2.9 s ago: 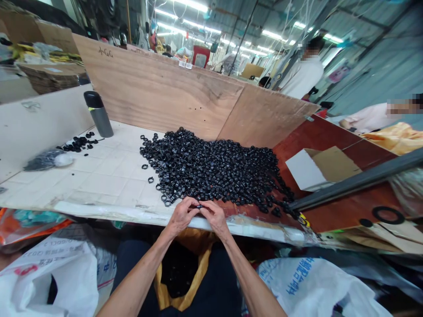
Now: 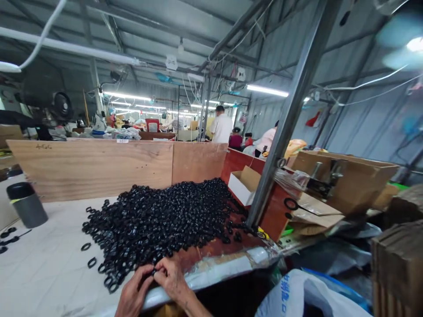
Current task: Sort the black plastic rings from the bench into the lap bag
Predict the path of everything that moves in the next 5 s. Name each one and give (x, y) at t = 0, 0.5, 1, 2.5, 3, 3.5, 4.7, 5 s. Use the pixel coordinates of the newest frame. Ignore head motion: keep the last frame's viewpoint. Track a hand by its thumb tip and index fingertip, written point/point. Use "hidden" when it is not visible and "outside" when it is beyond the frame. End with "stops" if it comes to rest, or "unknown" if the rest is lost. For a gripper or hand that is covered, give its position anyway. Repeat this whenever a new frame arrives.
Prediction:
yellow fabric bag: (165, 311) (165, 311) (165, 311) hidden hidden hidden outside outside
left hand: (155, 273)/(157, 266) outside (133, 278)/(124, 267) unknown
right hand: (157, 271)/(156, 269) (168, 261)/(169, 263) (170, 268)/(169, 251) (171, 264)/(173, 261) (172, 264)/(174, 261) (177, 265)/(173, 260) (182, 240)/(189, 232) (172, 244)/(179, 236)

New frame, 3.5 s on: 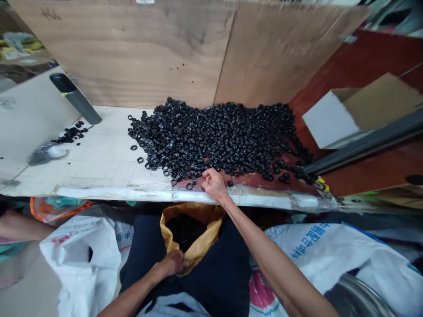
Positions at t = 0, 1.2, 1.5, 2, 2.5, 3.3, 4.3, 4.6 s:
right hand: (207, 182)/(204, 178) (214, 164)/(223, 159) (203, 165)/(212, 160) (210, 184)/(209, 177) (199, 184)/(196, 181) (193, 182)/(194, 176) (191, 181)/(189, 176) (192, 181)/(190, 178)

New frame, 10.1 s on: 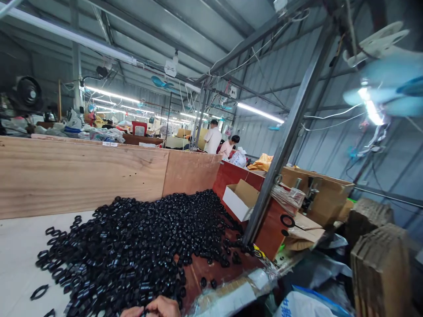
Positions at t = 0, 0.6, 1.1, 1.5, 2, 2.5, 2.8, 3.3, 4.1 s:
black plastic ring: hidden hidden hidden hidden hidden hidden hidden (163, 315) outside

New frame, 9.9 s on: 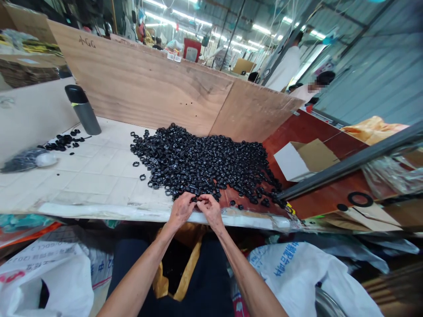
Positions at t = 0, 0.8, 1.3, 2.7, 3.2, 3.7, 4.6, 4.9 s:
black plastic ring: hidden (199, 209) (190, 199) (186, 199) (185, 207) (183, 216) (188, 219) (188, 221)
left hand: (193, 202)/(196, 197) (176, 200)/(177, 195) (180, 203)/(180, 197) (187, 204)/(188, 200) unknown
right hand: (198, 202)/(199, 197) (199, 210)/(197, 205) (190, 202)/(191, 197) (186, 201)/(186, 200) unknown

